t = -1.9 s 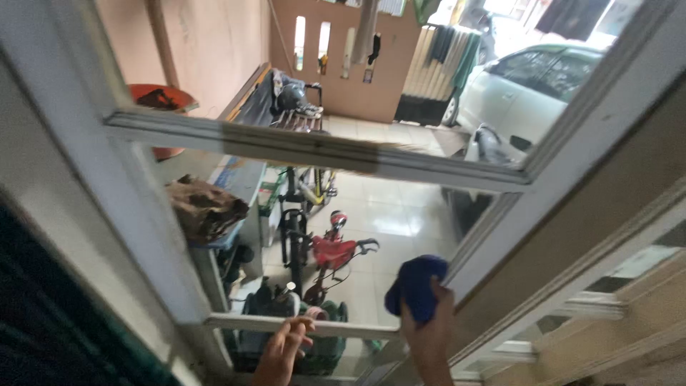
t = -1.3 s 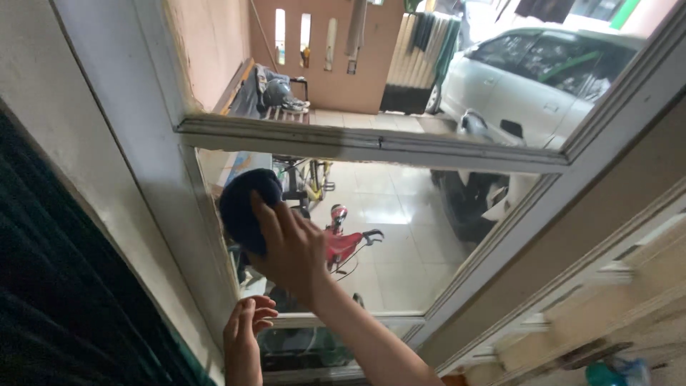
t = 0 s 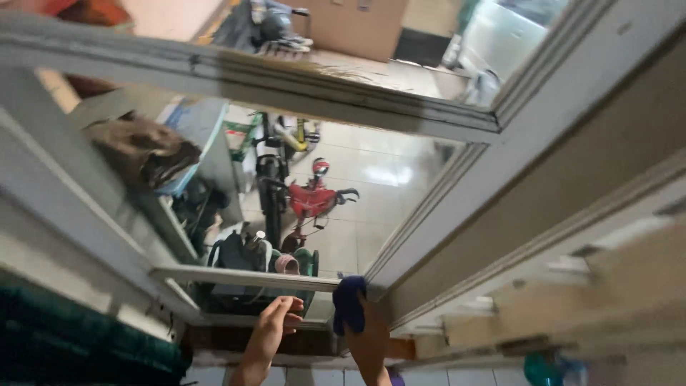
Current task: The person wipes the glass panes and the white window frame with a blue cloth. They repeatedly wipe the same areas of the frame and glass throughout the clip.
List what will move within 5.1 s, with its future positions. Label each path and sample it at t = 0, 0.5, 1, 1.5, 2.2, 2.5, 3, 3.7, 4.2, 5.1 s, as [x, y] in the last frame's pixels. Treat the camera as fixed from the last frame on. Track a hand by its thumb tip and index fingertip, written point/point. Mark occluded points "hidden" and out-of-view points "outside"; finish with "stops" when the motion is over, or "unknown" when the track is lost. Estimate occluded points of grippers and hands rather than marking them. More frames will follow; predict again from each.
blue cloth: [349, 303] [342, 213] [103, 229] [225, 289] [366, 225] [331, 270] [395, 338] [469, 348] [460, 363] [634, 298]
left hand: [286, 298]/[302, 305] [213, 323]/[238, 325] [121, 328]/[152, 326] [185, 287]/[200, 291] [182, 245]/[179, 223] [273, 299]/[276, 287] [390, 333]/[388, 303] [457, 341]/[450, 324] [458, 342]/[455, 319] [556, 342]/[548, 304]
right hand: [347, 323]/[360, 291] [324, 217]/[360, 209] [122, 241]/[96, 220] [241, 291]/[226, 280] [350, 226]/[383, 221] [320, 287]/[340, 271] [416, 355]/[449, 316] [510, 342]/[517, 325] [481, 371]/[508, 341] [655, 295]/[683, 298]

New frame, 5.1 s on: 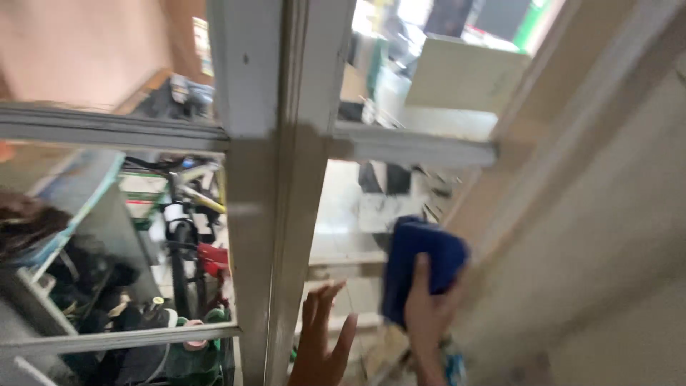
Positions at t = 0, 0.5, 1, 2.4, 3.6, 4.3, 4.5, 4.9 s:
blue cloth: [421, 268] [394, 218] [405, 272] [446, 194] [328, 270] [321, 265] [338, 274] [420, 280]
left hand: [353, 316]/[347, 284] [325, 301]/[328, 292] [339, 299]/[345, 296] [320, 313]/[331, 317] [256, 344]/[274, 353] [244, 356]/[266, 363] [274, 341]/[291, 349] [330, 334]/[343, 344]
right hand: [424, 259]/[459, 262] [378, 209]/[392, 201] [401, 272]/[393, 256] [464, 176]/[461, 175] [321, 274]/[323, 267] [324, 272]/[326, 262] [350, 282]/[351, 251] [417, 288]/[418, 258]

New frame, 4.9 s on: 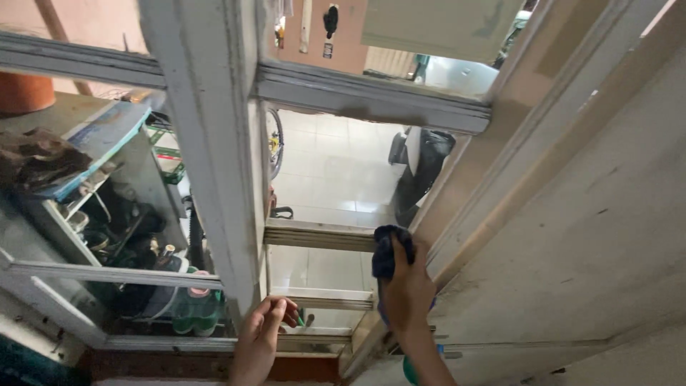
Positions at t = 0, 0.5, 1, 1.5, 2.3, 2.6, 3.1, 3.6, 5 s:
blue cloth: [393, 259] [441, 175] [391, 261] [360, 152] [315, 304] [311, 335] [325, 346] [286, 332] [366, 297]
left hand: [281, 299]/[296, 312] [301, 292]/[316, 307] [286, 293]/[300, 307] [255, 289]/[273, 298] [284, 311]/[268, 280] [313, 353]/[299, 326] [325, 341]/[328, 334] [275, 328]/[260, 315] [281, 315]/[288, 313]
right hand: [391, 267]/[394, 235] [451, 166]/[454, 147] [382, 264]/[405, 235] [355, 153]/[369, 126] [318, 291]/[317, 274] [323, 309]/[350, 279] [336, 350]/[344, 299] [291, 345]/[304, 325] [362, 302]/[397, 290]

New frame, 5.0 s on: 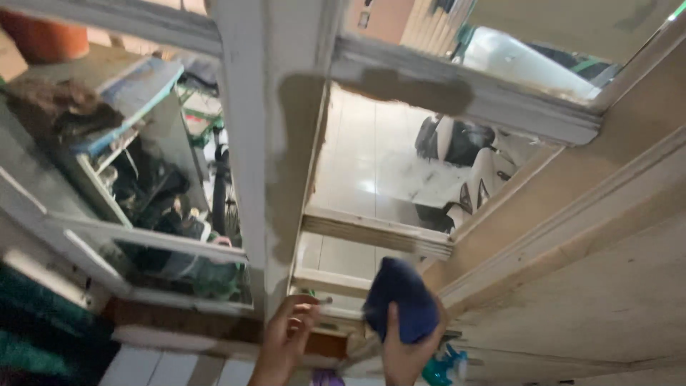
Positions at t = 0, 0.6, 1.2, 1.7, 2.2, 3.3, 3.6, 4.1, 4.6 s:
blue cloth: [400, 301] [423, 286] [421, 286] [357, 285] [404, 280] [431, 220] [398, 249] [398, 149] [337, 229]
left hand: [312, 311]/[318, 307] [277, 314]/[292, 320] [279, 310]/[295, 321] [335, 314]/[316, 279] [406, 278]/[374, 256] [427, 232]/[421, 208] [398, 261]/[391, 238] [399, 149]/[395, 137] [341, 243]/[340, 216]
right hand: [395, 307]/[433, 298] [415, 297]/[436, 290] [413, 295]/[437, 285] [349, 302]/[373, 280] [406, 344]/[429, 278] [472, 286]/[464, 275] [491, 281]/[476, 275] [479, 280]/[465, 273] [473, 274]/[464, 278]

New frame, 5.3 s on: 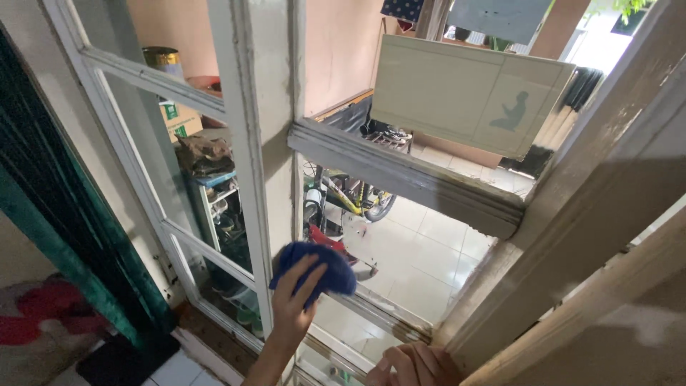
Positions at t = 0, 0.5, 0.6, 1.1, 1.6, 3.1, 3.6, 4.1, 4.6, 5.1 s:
blue cloth: [314, 271] [376, 213] [379, 235] [319, 278] [367, 277] [400, 272] [380, 262] [394, 297] [386, 305] [310, 253]
left hand: [306, 286]/[324, 267] [387, 238]/[398, 210] [389, 260]/[400, 233] [329, 291]/[331, 267] [376, 308]/[388, 280] [428, 305]/[416, 279] [384, 284]/[398, 269] [405, 319]/[418, 315] [401, 328]/[419, 314] [323, 253]/[319, 238]
right hand: [391, 351]/[387, 364] [392, 362]/[388, 357] [397, 360]/[388, 360] [395, 358]/[391, 354] [391, 366]/[392, 353] [395, 368]/[391, 361] [390, 368]/[388, 361] [391, 373]/[391, 364] [395, 379]/[391, 368] [396, 378]/[391, 371]

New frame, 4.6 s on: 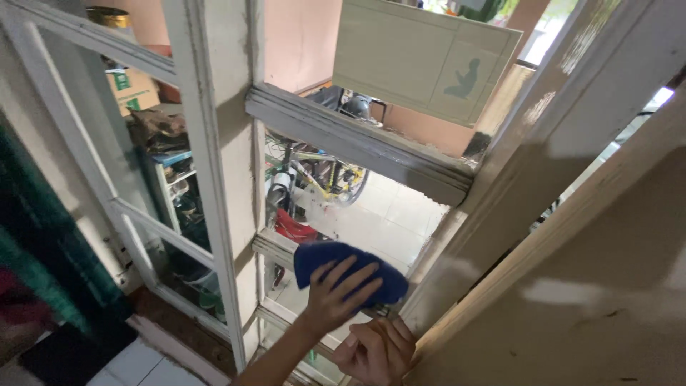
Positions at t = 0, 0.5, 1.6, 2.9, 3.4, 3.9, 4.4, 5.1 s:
blue cloth: [349, 273] [274, 223] [297, 289] [308, 318] [307, 314] [329, 168] [355, 146] [361, 155]
left hand: [363, 294]/[380, 281] [288, 224]/[283, 208] [327, 294]/[321, 269] [305, 324]/[311, 286] [295, 269]/[313, 252] [330, 200]/[316, 141] [374, 166]/[383, 130] [394, 202]/[390, 146]
right hand: [354, 336]/[352, 329] [356, 335]/[351, 331] [374, 331]/[362, 333] [305, 324]/[370, 292] [328, 323]/[374, 301] [356, 154]/[402, 139] [383, 193]/[438, 141] [434, 248]/[418, 241]

